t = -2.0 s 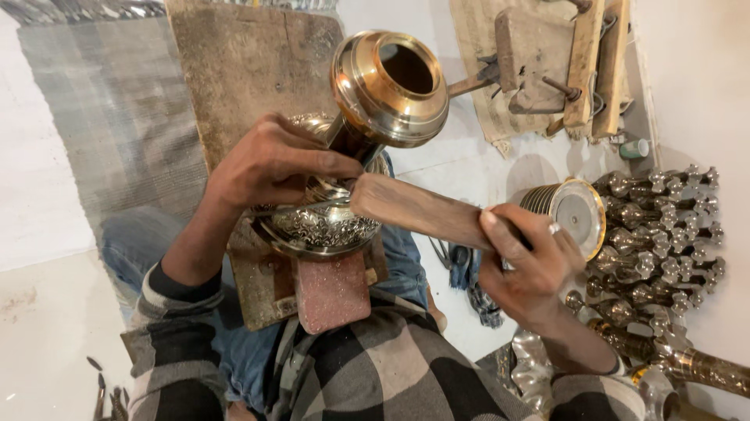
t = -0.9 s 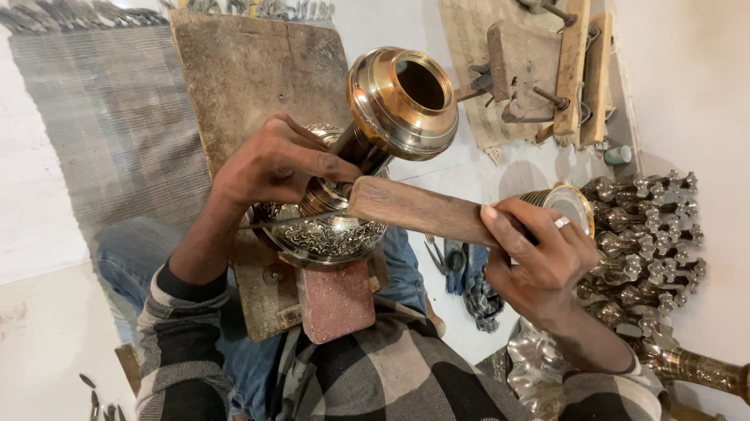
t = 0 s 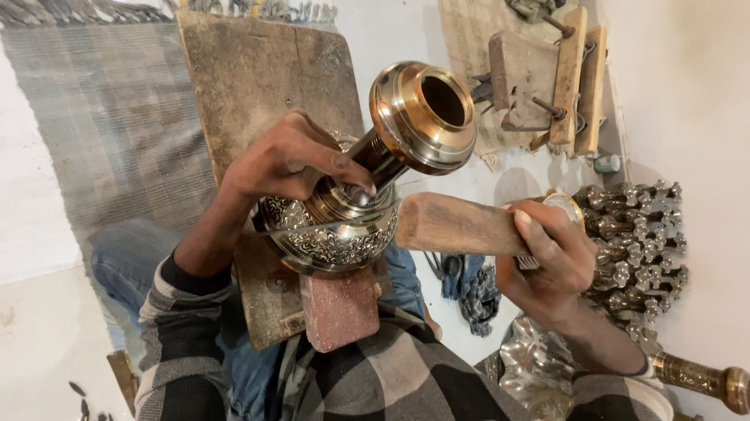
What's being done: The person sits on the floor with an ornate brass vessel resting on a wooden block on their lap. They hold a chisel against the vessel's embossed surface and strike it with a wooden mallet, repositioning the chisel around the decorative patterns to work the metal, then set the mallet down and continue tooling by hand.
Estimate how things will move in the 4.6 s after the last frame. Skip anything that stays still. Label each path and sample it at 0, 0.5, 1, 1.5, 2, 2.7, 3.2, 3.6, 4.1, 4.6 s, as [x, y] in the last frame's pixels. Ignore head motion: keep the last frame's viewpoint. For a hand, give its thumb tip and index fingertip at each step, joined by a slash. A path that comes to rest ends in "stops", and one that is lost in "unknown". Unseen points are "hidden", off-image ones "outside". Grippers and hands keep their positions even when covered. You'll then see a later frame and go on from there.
wooden mallet stick: [471, 228] [526, 193] [424, 203] [440, 178] [479, 198] [488, 196] [451, 187] [463, 190] [462, 189] [437, 190]
dark metal chisel: [357, 194] [306, 132] [406, 194] [412, 183] [404, 185] [393, 180] [387, 177] [398, 175] [405, 178] [377, 199]
ornate brass vessel: [355, 180] [366, 181] [376, 175] [387, 186] [393, 190] [384, 184] [379, 182] [385, 181] [393, 182] [386, 183]
left hand: [343, 171]/[370, 180] [326, 150]/[325, 123] [383, 187]/[401, 176] [374, 191]/[409, 173] [369, 194]/[408, 176] [355, 200]/[398, 172] [352, 200]/[395, 170] [359, 201]/[402, 171] [364, 198]/[411, 169] [354, 186]/[385, 178]
right hand: [511, 240]/[518, 218] [459, 207]/[467, 194] [417, 236]/[428, 235] [466, 208]/[475, 200] [502, 212]/[515, 205] [495, 213]/[512, 212] [491, 212]/[502, 207] [486, 211]/[499, 209] [487, 217]/[504, 213] [464, 217]/[476, 215]

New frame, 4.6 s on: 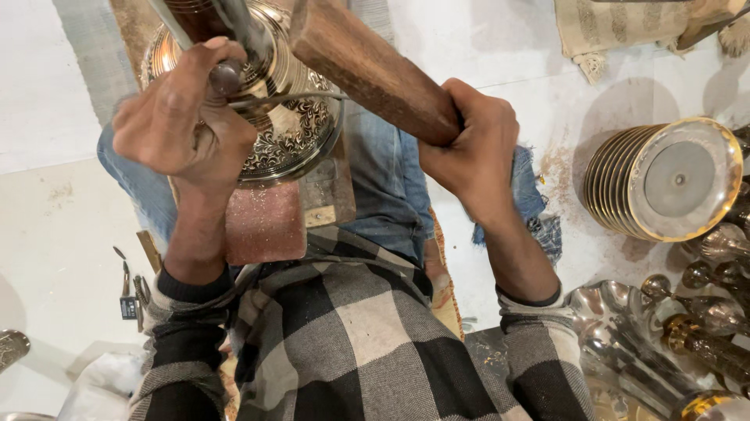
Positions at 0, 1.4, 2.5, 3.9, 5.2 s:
wooden mallet stick: [381, 80] [370, 85] [376, 67] [377, 61] [404, 81]
dark metal chisel: [225, 77] [246, 63] [261, 58] [246, 62] [270, 69]
ornate brass vessel: [240, 53] [217, 50] [220, 46] [208, 42] [205, 34]
left hand: [193, 57]/[201, 37] [202, 66]/[224, 35] [203, 62]/[236, 36] [191, 58]/[228, 43] [207, 49]/[244, 47]
right hand: [428, 124]/[444, 123] [439, 129]/[457, 102] [442, 126]/[456, 105] [448, 102]/[459, 72] [445, 129]/[454, 108]

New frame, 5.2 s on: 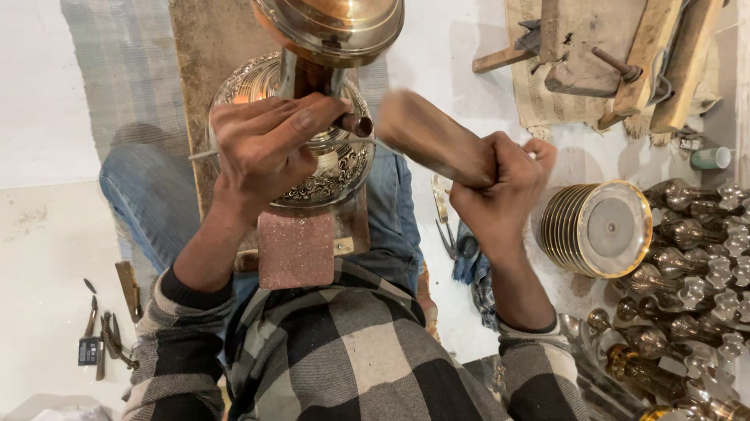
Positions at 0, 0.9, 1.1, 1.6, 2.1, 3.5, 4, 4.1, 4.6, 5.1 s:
wooden mallet stick: [438, 140] [445, 140] [464, 148] [475, 135] [438, 123] [568, 193] [462, 144] [472, 140] [591, 188] [442, 221]
dark metal chisel: [353, 123] [345, 115] [339, 123] [341, 119] [340, 117] [356, 121] [361, 121] [369, 121] [375, 114] [310, 69]
left hand: [303, 103]/[338, 105] [298, 101]/[330, 103] [289, 99]/[321, 102] [292, 100]/[326, 98] [287, 97]/[328, 94] [305, 95]/[342, 103] [312, 99]/[344, 98] [319, 99]/[352, 101] [323, 98]/[357, 98] [284, 68]/[300, 58]
right hand: [469, 178]/[479, 164] [476, 177]/[487, 168] [437, 168]/[446, 161] [457, 146]/[470, 137] [489, 146]/[495, 143] [470, 162]/[491, 163] [444, 164]/[452, 155] [434, 163]/[443, 164] [481, 152]/[503, 160] [356, 209]/[368, 203]

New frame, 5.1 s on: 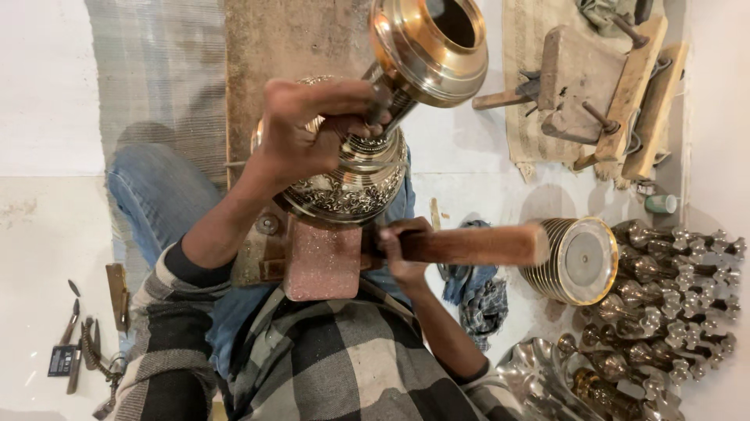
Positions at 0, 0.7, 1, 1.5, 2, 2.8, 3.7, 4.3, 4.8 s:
wooden mallet stick: [463, 246] [506, 135] [394, 131] [411, 142] [411, 139] [442, 162] [421, 124] [496, 98] [402, 121]
dark metal chisel: [380, 103] [391, 140] hidden hidden hidden hidden hidden [379, 128] hidden
left hand: [352, 98]/[378, 94] [344, 116]/[393, 111] [346, 128]/[367, 125] [362, 131]/[361, 129] [363, 124]/[359, 137] [373, 136]/[367, 124] [347, 109]/[382, 110] [349, 115]/[383, 103] [356, 118]/[364, 114]
right hand: [381, 228]/[392, 224] [474, 193]/[497, 172] [487, 188]/[493, 155] [476, 196]/[489, 169] [479, 188]/[486, 158] [480, 199]/[498, 167] [476, 189]/[487, 167] [472, 172]/[500, 165] [507, 168]/[511, 141]

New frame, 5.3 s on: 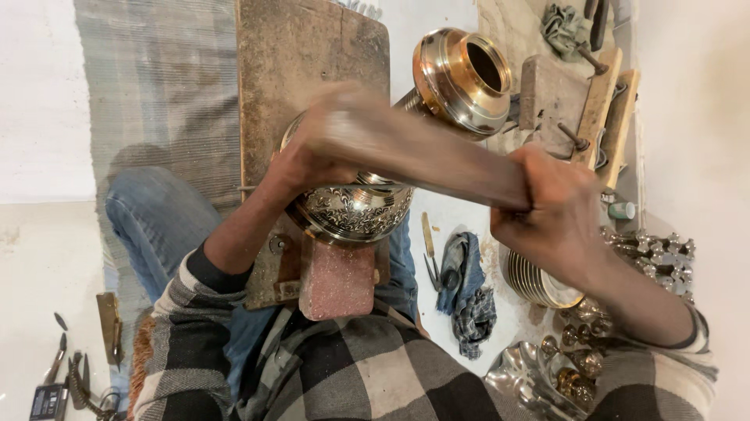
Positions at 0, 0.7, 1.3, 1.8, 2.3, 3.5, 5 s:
wooden mallet stick: [422, 154] [471, 179] [480, 175] [467, 180] [483, 200] [471, 207] [517, 227]
dark metal chisel: hidden hidden hidden hidden [372, 119] [447, 162] [454, 166]
ornate brass vessel: [381, 143] [378, 144] [378, 143] [378, 141] [395, 150] [419, 176] [401, 157]
left hand: [383, 147]/[383, 134] [387, 136]/[409, 133] [403, 144]/[423, 144] [391, 140]/[415, 148] [387, 142]/[385, 108] [401, 164]/[456, 153] [420, 157]/[450, 153]
right hand: [505, 195]/[513, 170] [511, 201]/[521, 185] [511, 213]/[520, 190] [515, 208]/[523, 193] [423, 234]/[434, 227] [491, 264]/[530, 244] [489, 260]/[539, 244]

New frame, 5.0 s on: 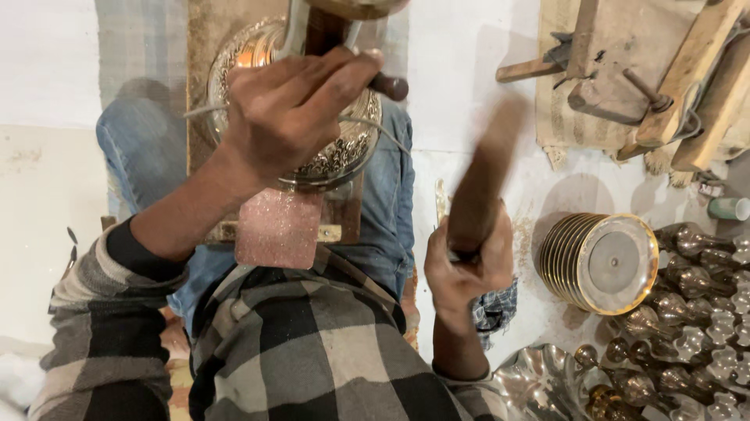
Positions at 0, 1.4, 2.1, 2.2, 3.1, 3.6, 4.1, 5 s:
wooden mallet stick: [483, 181] [484, 191] [454, 175] [418, 145] [422, 154] [351, 116] [305, 121] [342, 91]
dark metal chisel: [384, 84] [379, 86] [364, 102] hidden hidden hidden hidden hidden
left hand: [342, 71]/[368, 61] [346, 67]/[368, 61] [334, 76]/[350, 74] [333, 75]/[346, 74] [322, 69]/[340, 69] [328, 78]/[329, 56] [317, 63]/[321, 53] [316, 68]/[320, 46]
right hand: [450, 223]/[499, 204] [475, 219]/[494, 194] [471, 212]/[508, 182] [470, 213]/[480, 172] [462, 198]/[492, 158] [467, 176]/[430, 118] [430, 174]/[402, 97] [474, 132]/[415, 80]

